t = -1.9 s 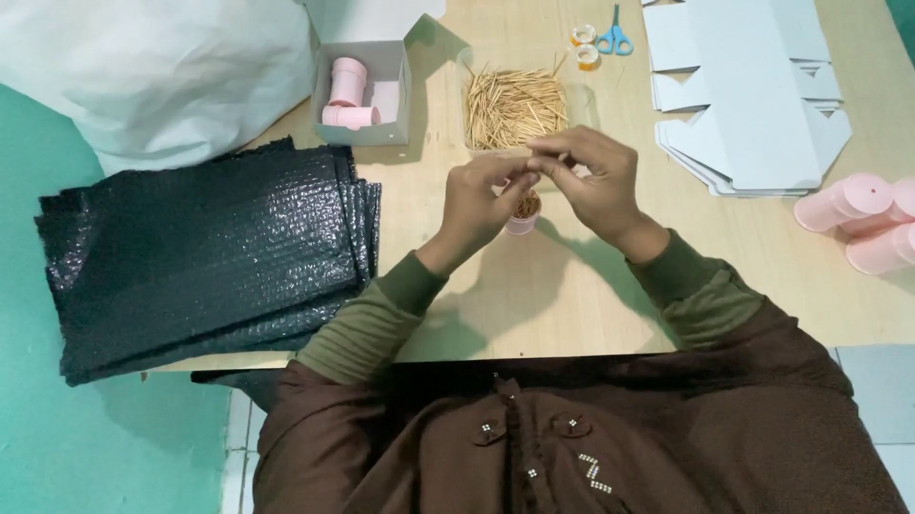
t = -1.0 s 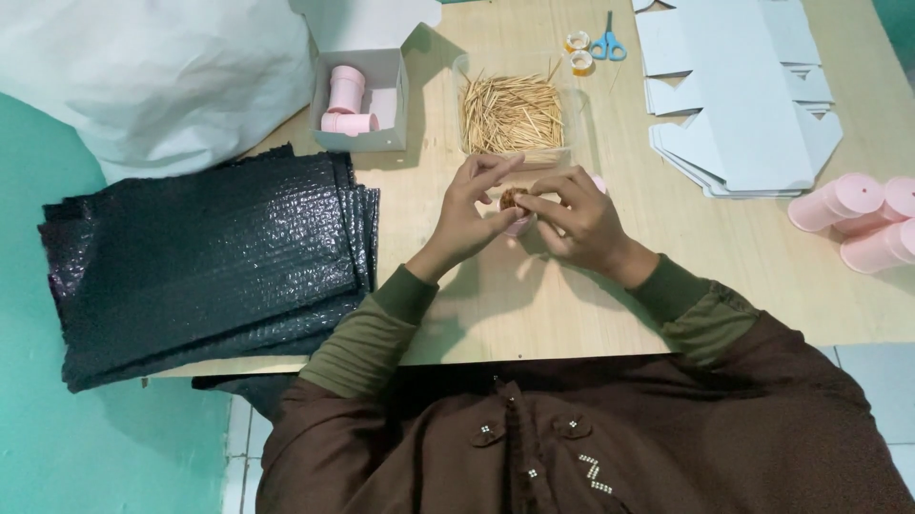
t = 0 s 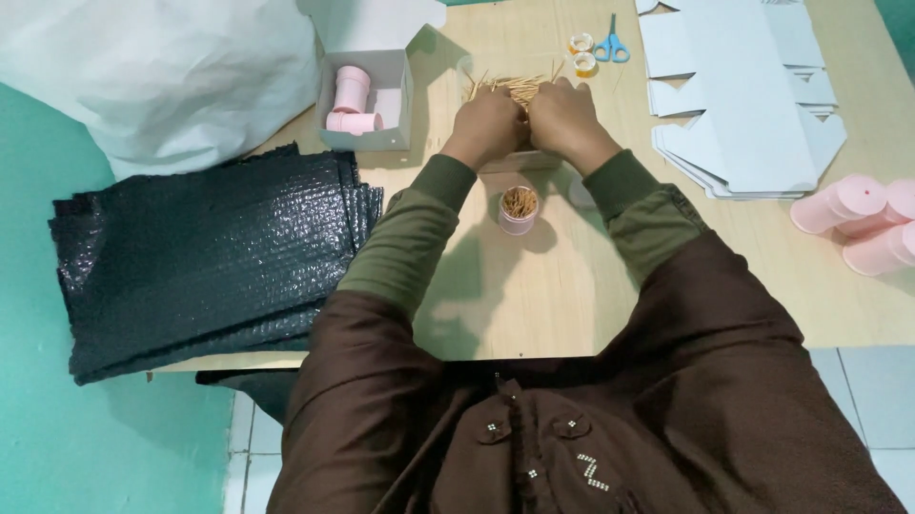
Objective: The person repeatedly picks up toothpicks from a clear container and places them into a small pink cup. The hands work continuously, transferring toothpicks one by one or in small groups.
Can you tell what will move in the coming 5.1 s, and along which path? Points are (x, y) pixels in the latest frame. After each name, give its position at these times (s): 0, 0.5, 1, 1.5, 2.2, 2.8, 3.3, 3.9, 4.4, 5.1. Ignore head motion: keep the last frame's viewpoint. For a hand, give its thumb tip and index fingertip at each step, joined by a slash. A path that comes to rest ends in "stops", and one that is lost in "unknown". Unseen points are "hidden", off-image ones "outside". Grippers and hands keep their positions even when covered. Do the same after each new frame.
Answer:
small bunch of toothpicks: hidden (525, 109) (533, 85) (535, 102) (516, 207) hidden hidden hidden hidden hidden
left hand: (527, 124)/(518, 132) (518, 121)/(523, 122) (542, 101)/(535, 74) (544, 116)/(531, 115) (515, 203)/(516, 174) (505, 124)/(507, 108) (505, 123)/(521, 123) (509, 118)/(526, 126) (524, 98)/(521, 101) (523, 102)/(521, 98)
right hand: (539, 123)/(541, 128) (543, 116)/(542, 128) (536, 70)/(533, 68) (534, 89)/(530, 73) (522, 205)/(514, 200) (511, 214)/(516, 205) (538, 121)/(532, 127) (539, 121)/(543, 131) (528, 88)/(529, 91) (534, 76)/(534, 38)

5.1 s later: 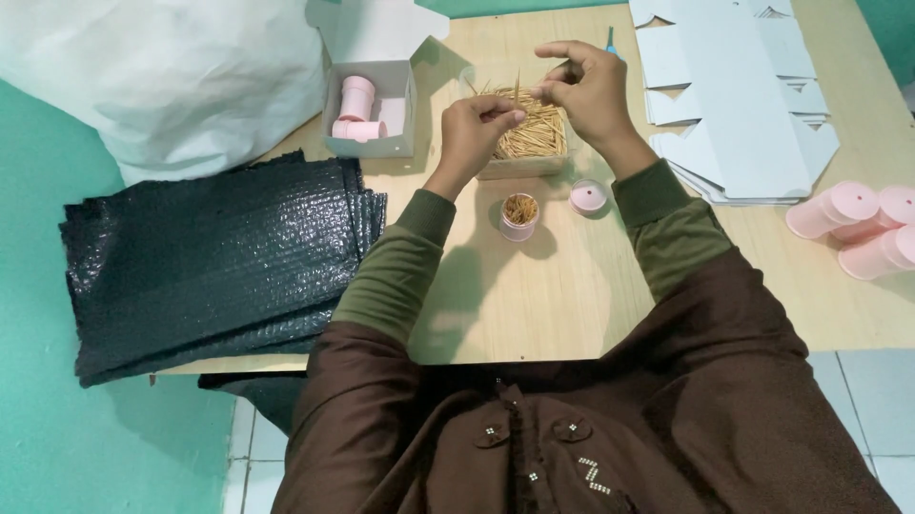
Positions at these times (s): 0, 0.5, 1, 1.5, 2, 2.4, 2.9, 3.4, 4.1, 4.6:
small bunch of toothpicks: (532, 99) (520, 115) (523, 204) (523, 213) hidden hidden hidden hidden hidden hidden
small bunch of toothpicks: hidden hidden hidden hidden hidden hidden (526, 119) (534, 104) (533, 162) (523, 219)
left hand: (524, 114)/(522, 111) (526, 133)/(522, 128) (527, 215)/(526, 203) (527, 224)/(525, 195) (508, 159)/(512, 149) (520, 143)/(518, 153) (519, 134)/(535, 120) (524, 125)/(525, 136) (541, 175)/(540, 163) (512, 199)/(518, 183)
right hand: (535, 90)/(535, 53) (524, 98)/(517, 72) (522, 199)/(515, 190) (525, 212)/(526, 210) (541, 154)/(545, 151) (535, 139)/(551, 147) (560, 126)/(551, 136) (526, 107)/(533, 103) (528, 156)/(530, 135) (527, 217)/(524, 210)

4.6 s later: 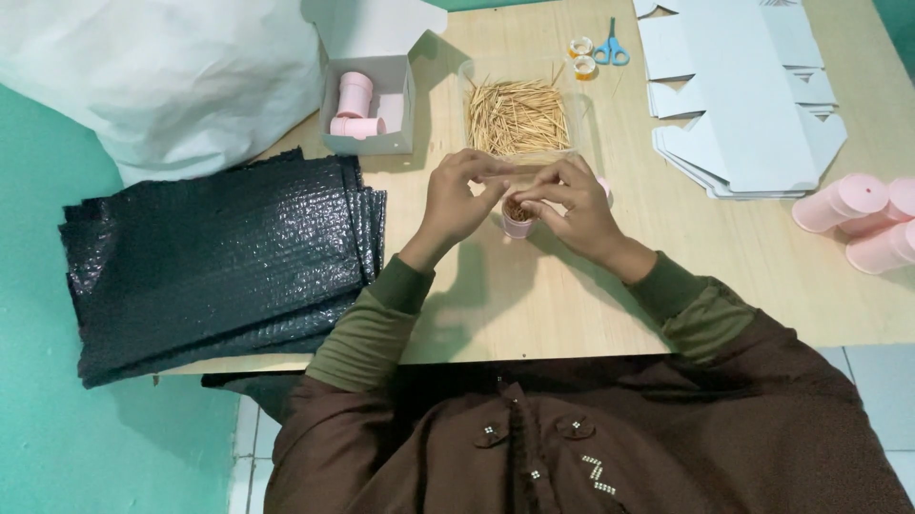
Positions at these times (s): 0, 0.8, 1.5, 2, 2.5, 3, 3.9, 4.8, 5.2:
small bunch of toothpicks: hidden hidden (524, 98) (518, 84) (521, 78) (522, 167) hidden hidden hidden
left hand: (507, 185)/(513, 168) (531, 138)/(512, 139) (514, 106)/(514, 108) (509, 99)/(506, 103) (526, 98)/(523, 103) (521, 184)/(522, 169) (514, 129)/(517, 122) (516, 116)/(513, 120) (521, 114)/(518, 104)
right hand: (521, 202)/(519, 195) (545, 122)/(546, 133) (536, 107)/(530, 93) (525, 71)/(521, 60) (530, 55)/(519, 54) (524, 163)/(525, 146) (528, 119)/(530, 114) (529, 120)/(531, 112) (521, 112)/(517, 94)

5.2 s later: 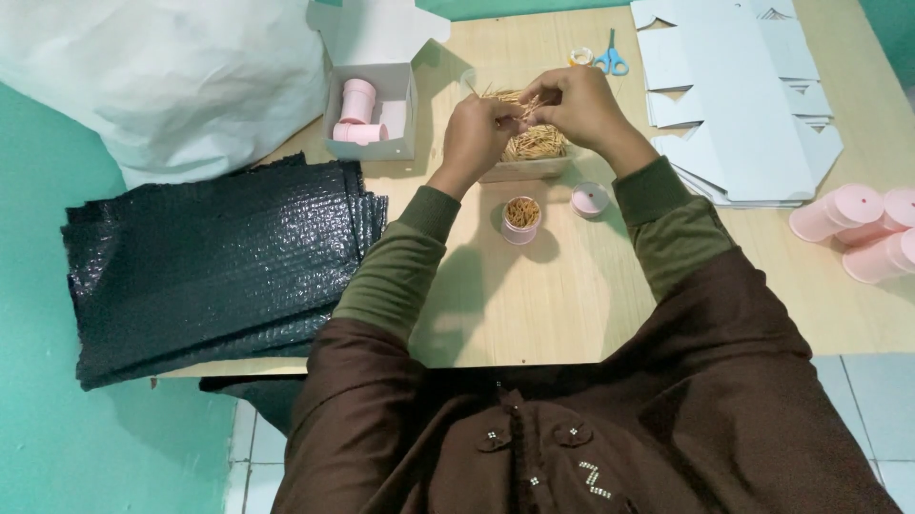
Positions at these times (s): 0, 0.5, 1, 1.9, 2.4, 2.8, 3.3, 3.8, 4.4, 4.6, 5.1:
small bunch of toothpicks: (526, 111) (525, 102) (528, 96) (522, 203) (521, 210) hidden hidden hidden hidden hidden hidden
small bunch of toothpicks: hidden hidden hidden hidden hidden hidden hidden (528, 124) (520, 106) (525, 97) (532, 96)
left hand: (526, 124)/(522, 114) (516, 113)/(518, 129) (528, 112)/(533, 115) (525, 208)/(530, 185) (521, 217)/(522, 178) (506, 164)/(504, 138) (528, 146)/(517, 153) (521, 134)/(529, 113) (520, 99)/(502, 72) (527, 94)/(531, 105) (529, 99)/(528, 96)
right hand: (525, 122)/(522, 105) (536, 86)/(529, 79) (534, 72)/(527, 62) (527, 195)/(520, 192) (525, 208)/(528, 197) (515, 195)/(519, 163) (545, 134)/(545, 141) (540, 126)/(540, 137) (514, 106)/(524, 108) (517, 99)/(523, 97) (531, 109)/(537, 98)

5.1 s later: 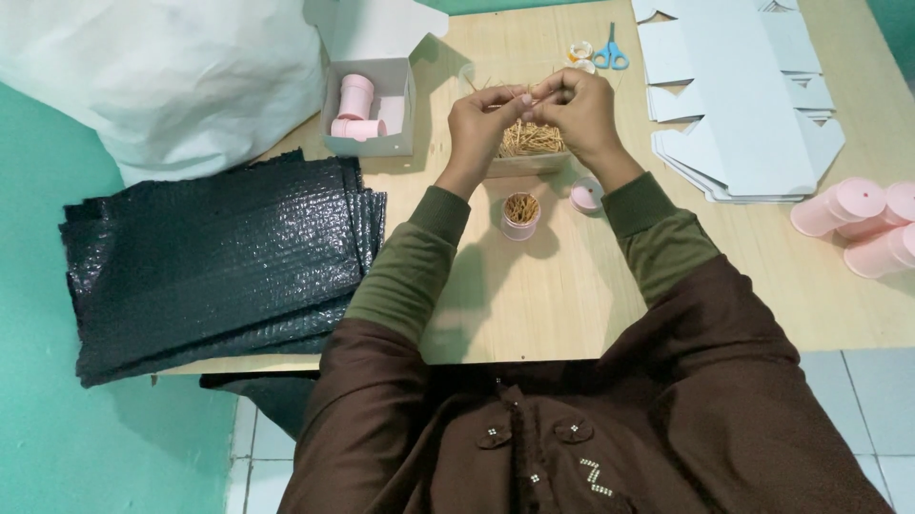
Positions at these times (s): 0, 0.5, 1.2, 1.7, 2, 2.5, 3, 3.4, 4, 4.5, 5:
small bunch of toothpicks: (530, 96) (528, 91) (526, 206) (520, 218) hidden hidden hidden hidden hidden hidden hidden
left hand: (528, 99)/(526, 95) (527, 96)/(525, 88) (529, 210)/(530, 203) (534, 242)/(536, 184) (535, 242)/(529, 172) (529, 223)/(526, 182) (509, 155)/(508, 140) (518, 140)/(510, 150) (518, 132)/(511, 135) (532, 133)/(528, 130) (530, 130)/(526, 124)
right hand: (529, 109)/(536, 98) (534, 90)/(530, 66) (555, 202)/(527, 201) (548, 225)/(523, 217) (528, 219)/(526, 214) (530, 220)/(533, 203) (549, 159)/(549, 149) (542, 139)/(546, 143) (540, 145)/(545, 149) (536, 124)/(535, 127) (533, 136)/(529, 115)

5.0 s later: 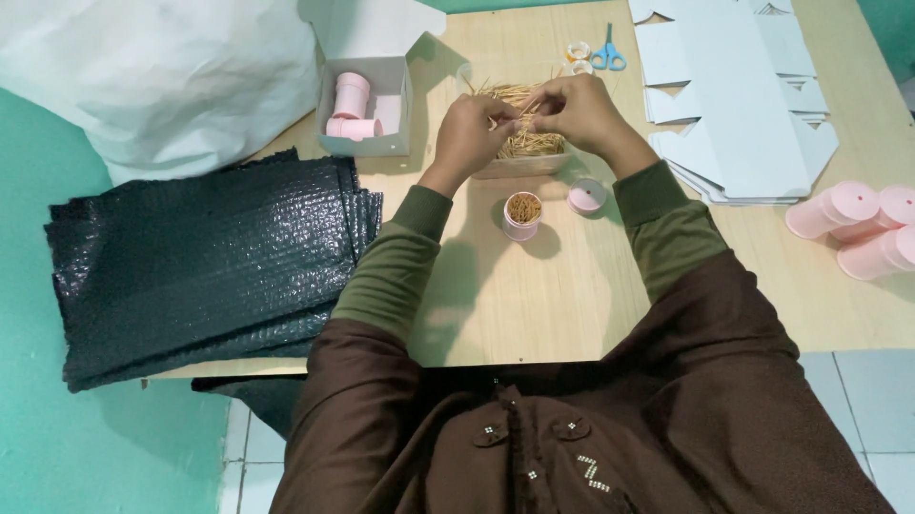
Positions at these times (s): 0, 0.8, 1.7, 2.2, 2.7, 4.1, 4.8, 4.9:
small bunch of toothpicks: (525, 113) (524, 128) (527, 208) hidden hidden hidden hidden hidden
small bunch of toothpicks: hidden hidden hidden hidden hidden (531, 93) (521, 199) (517, 207)
left hand: (523, 124)/(518, 118) (528, 122)/(528, 107) (529, 211)/(523, 214) (510, 118)/(520, 116) (504, 128)/(516, 135) (532, 111)/(535, 130) (521, 211)/(524, 181) (517, 209)/(519, 185)
right hand: (525, 130)/(521, 109) (522, 143)/(518, 106) (530, 208)/(527, 205) (535, 111)/(532, 117) (543, 122)/(548, 132) (530, 90)/(528, 72) (525, 200)/(521, 196) (524, 204)/(522, 199)

